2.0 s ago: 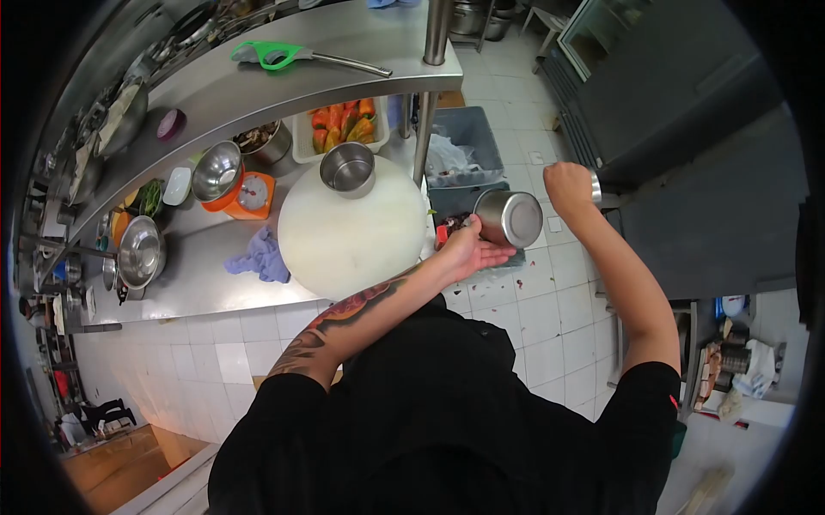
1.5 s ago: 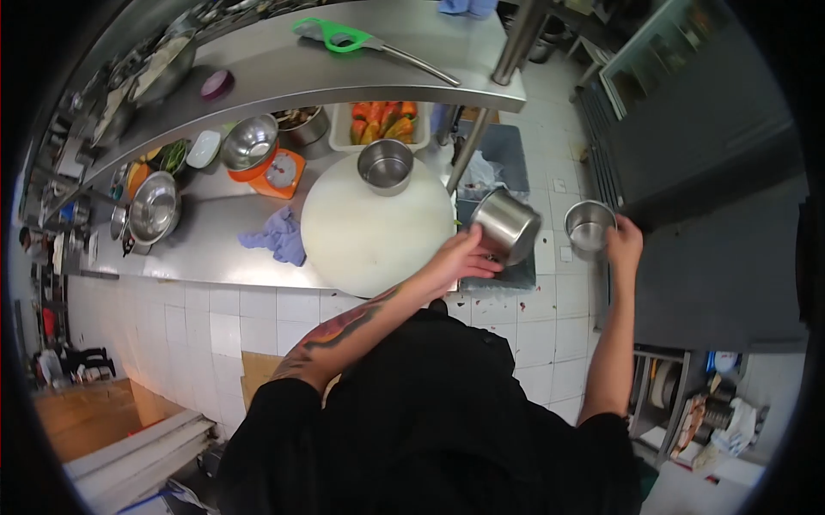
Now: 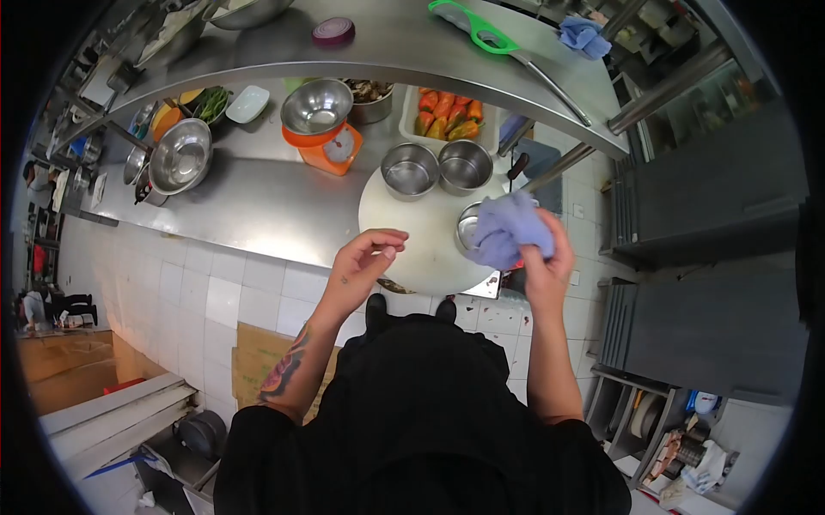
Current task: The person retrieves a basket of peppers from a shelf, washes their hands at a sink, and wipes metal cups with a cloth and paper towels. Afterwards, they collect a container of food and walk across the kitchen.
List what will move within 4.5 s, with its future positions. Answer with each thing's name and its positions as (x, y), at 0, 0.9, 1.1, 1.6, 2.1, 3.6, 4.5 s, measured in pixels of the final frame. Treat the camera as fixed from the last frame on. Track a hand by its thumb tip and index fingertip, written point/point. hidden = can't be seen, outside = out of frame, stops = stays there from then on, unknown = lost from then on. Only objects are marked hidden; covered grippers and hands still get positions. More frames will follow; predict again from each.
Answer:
small steel cup: (473, 229) (506, 232) (498, 221) (471, 226) (468, 227) (314, 225) (314, 225)
steel cup: (409, 171) (409, 171) (409, 171) (409, 171) (409, 171) (377, 220) (469, 215)
lavender-blue cloth: (509, 229) hidden hidden (474, 250) hidden (392, 211) (436, 260)
left hand: (397, 251)/(405, 241) (487, 233)/(485, 206) (483, 224)/(482, 201) (443, 227)/(449, 202) (454, 220)/(446, 199) (344, 247)/(367, 236) (455, 233)/(452, 202)
right hand: (516, 237)/(529, 204) (483, 255)/(483, 230) (479, 249)/(479, 226) (460, 258)/(459, 236) (459, 258)/(444, 237) (379, 239)/(381, 224) (453, 263)/(451, 242)

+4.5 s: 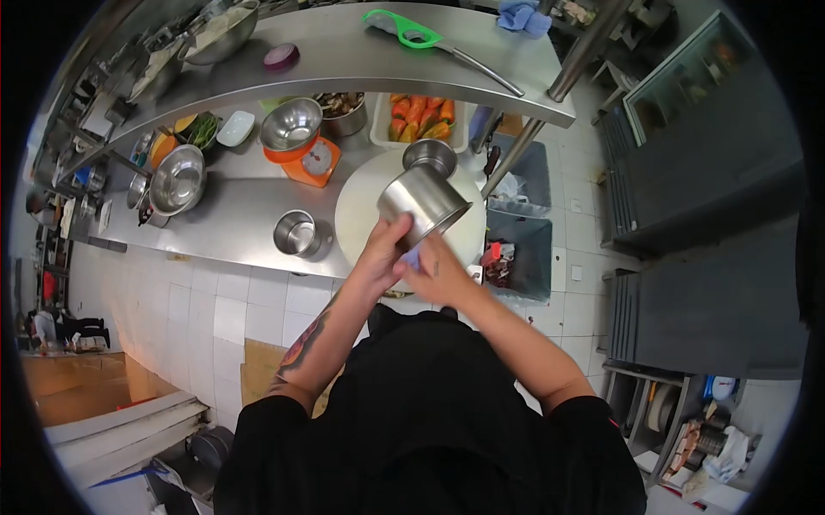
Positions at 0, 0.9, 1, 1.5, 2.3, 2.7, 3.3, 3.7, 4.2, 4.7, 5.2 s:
steel cup: (423, 205) (393, 205) (389, 208) (363, 190) (368, 184) stops
steel cup: (429, 158) (429, 158) (429, 158) (429, 158) (418, 220) (423, 209) (411, 216) (412, 219) (405, 215) (412, 206) (400, 203)
lavender-blue cloth: (411, 257) (411, 229) (400, 232) (428, 194) (409, 260) (405, 258) (399, 267) (391, 270) (403, 246) (438, 213) (375, 222)
left hand: (403, 221)/(407, 195) (371, 205)/(384, 194) (357, 203)/(389, 199) (334, 193)/(372, 206) (392, 216)/(417, 215) (404, 219)/(417, 206) (393, 231)/(406, 207) (391, 216)/(401, 203) (360, 210)/(411, 206) (396, 236)/(394, 232) (363, 257)/(356, 218)
right hand: (409, 253)/(408, 233) (375, 279)/(382, 210) (366, 286)/(372, 222) (423, 177)/(421, 169) (397, 252)/(401, 235) (399, 265)/(411, 245) (412, 265)/(404, 242) (414, 269)/(397, 249) (413, 257)/(397, 245) (442, 211)/(440, 200) (374, 228)/(367, 190)

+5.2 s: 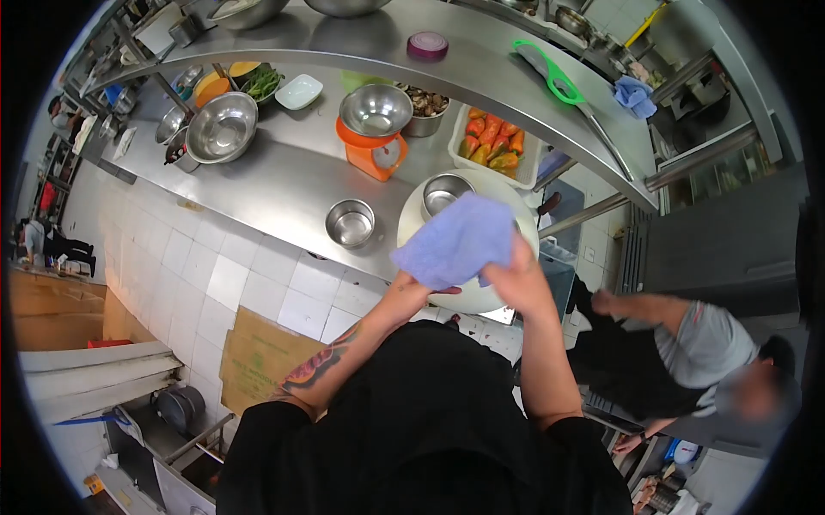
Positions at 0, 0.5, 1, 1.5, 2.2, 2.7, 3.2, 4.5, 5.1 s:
small steel cup: (351, 224) (351, 224) (349, 222) (292, 216) (303, 214) hidden hidden hidden hidden
steel cup: (446, 194) (446, 194) (412, 189) (356, 179) (324, 186) hidden hidden hidden hidden
steel cup: (488, 232) (486, 229) (422, 245) (352, 233) hidden hidden hidden hidden hidden
lavender-blue cloth: (455, 242) (290, 229) (266, 202) (266, 202) (266, 202) hidden hidden hidden hidden
left hand: (449, 278)/(442, 234) (276, 220)/(274, 194) (343, 250)/(337, 233) (294, 237)/(288, 231) (210, 256)/(213, 227) (153, 342)/(155, 346) (171, 339)/(177, 342) (89, 261)/(92, 266) (64, 224)/(64, 224)
right hand: (484, 258)/(482, 218) (443, 242)/(445, 217) (416, 211)/(422, 207) (356, 207)/(361, 201) (317, 199)/(324, 193) (106, 196)/(103, 196) (92, 221)/(89, 222) (55, 195)/(54, 195) (53, 182)/(53, 182)

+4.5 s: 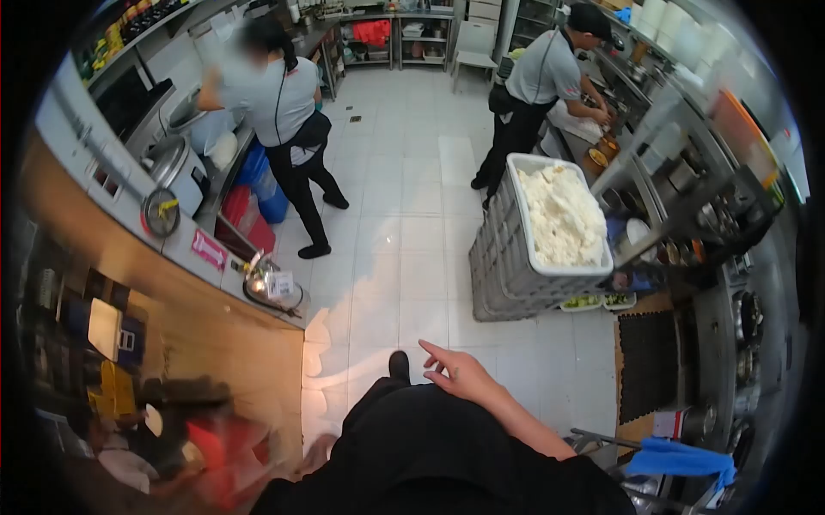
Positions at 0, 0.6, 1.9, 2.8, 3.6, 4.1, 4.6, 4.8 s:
white paper towels: hidden hidden (569, 11) (569, 11) (568, 11) (566, 11) (555, 8) (550, 18)
left hand: (334, 428)/(330, 424) (351, 223)/(351, 215) (387, 105)/(385, 109) (469, 14)/(471, 16) (529, 17)/(533, 17) (545, 9)/(549, 8) (548, 6)/(555, 10) (549, 12)/(554, 15)
right hand: (431, 370)/(424, 338) (435, 165)/(433, 151) (449, 36)/(449, 34) (512, 19)/(515, 19) (563, 8)/(564, 6) (560, 9)/(561, 6) (551, 6)/(551, 2) (544, 17)/(545, 13)

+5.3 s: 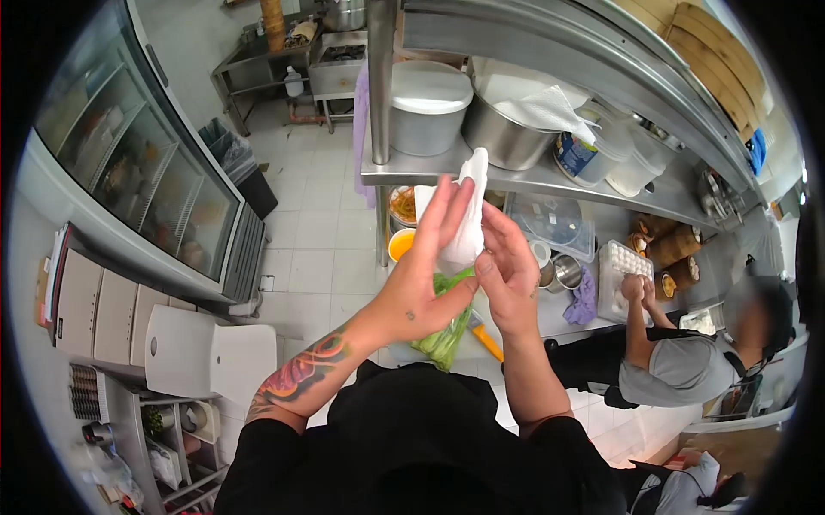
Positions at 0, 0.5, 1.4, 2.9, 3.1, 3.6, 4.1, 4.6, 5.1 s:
white paper towels: (462, 216) (422, 224) (406, 306) outside outside (658, 499) (697, 433) (713, 399) (675, 370)
left hand: (471, 272)/(448, 174) (397, 222)/(407, 189) (384, 293)/(396, 279) outside outside (663, 489)/(656, 497) (702, 427)/(697, 431) (717, 393)/(717, 394) (678, 375)/(675, 373)
right hand: (474, 255)/(486, 201) (443, 275)/(441, 236) (571, 131)/(585, 112) outside outside (658, 506)/(660, 506) (697, 445)/(697, 443) (711, 446)/(710, 447) (728, 428)/(728, 429)

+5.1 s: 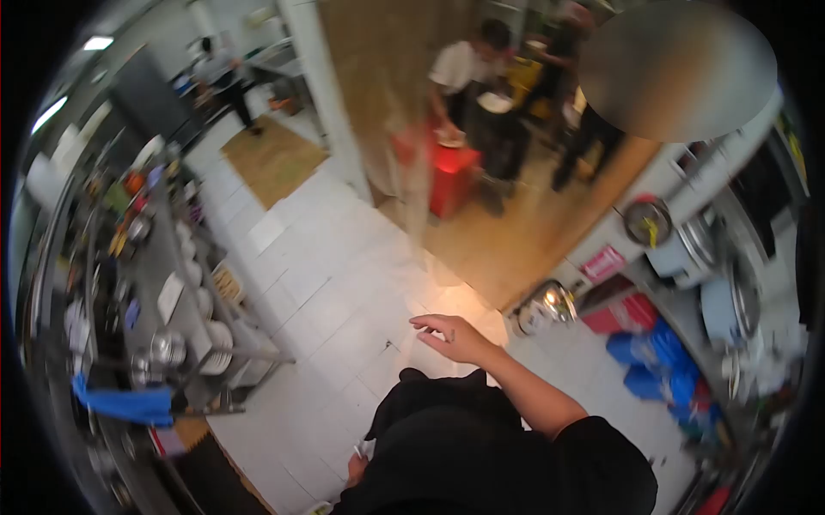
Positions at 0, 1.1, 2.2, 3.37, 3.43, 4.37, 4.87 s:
white paper towels: (360, 452) (463, 419) (420, 436) (305, 411) (296, 391) (212, 241) (187, 195)
left hand: (365, 449)/(363, 449) (465, 412)/(462, 411) (421, 431)/(416, 431) (294, 402)/(297, 406) (285, 386)/(289, 390) (209, 238)/(211, 242) (185, 195)/(186, 198)
right hand: (427, 339)/(421, 322) (772, 209)/(767, 217) (607, 353)/(609, 358) (300, 202)/(304, 204) (299, 198)/(303, 200) (299, 147)/(301, 149) (257, 146)/(261, 149)

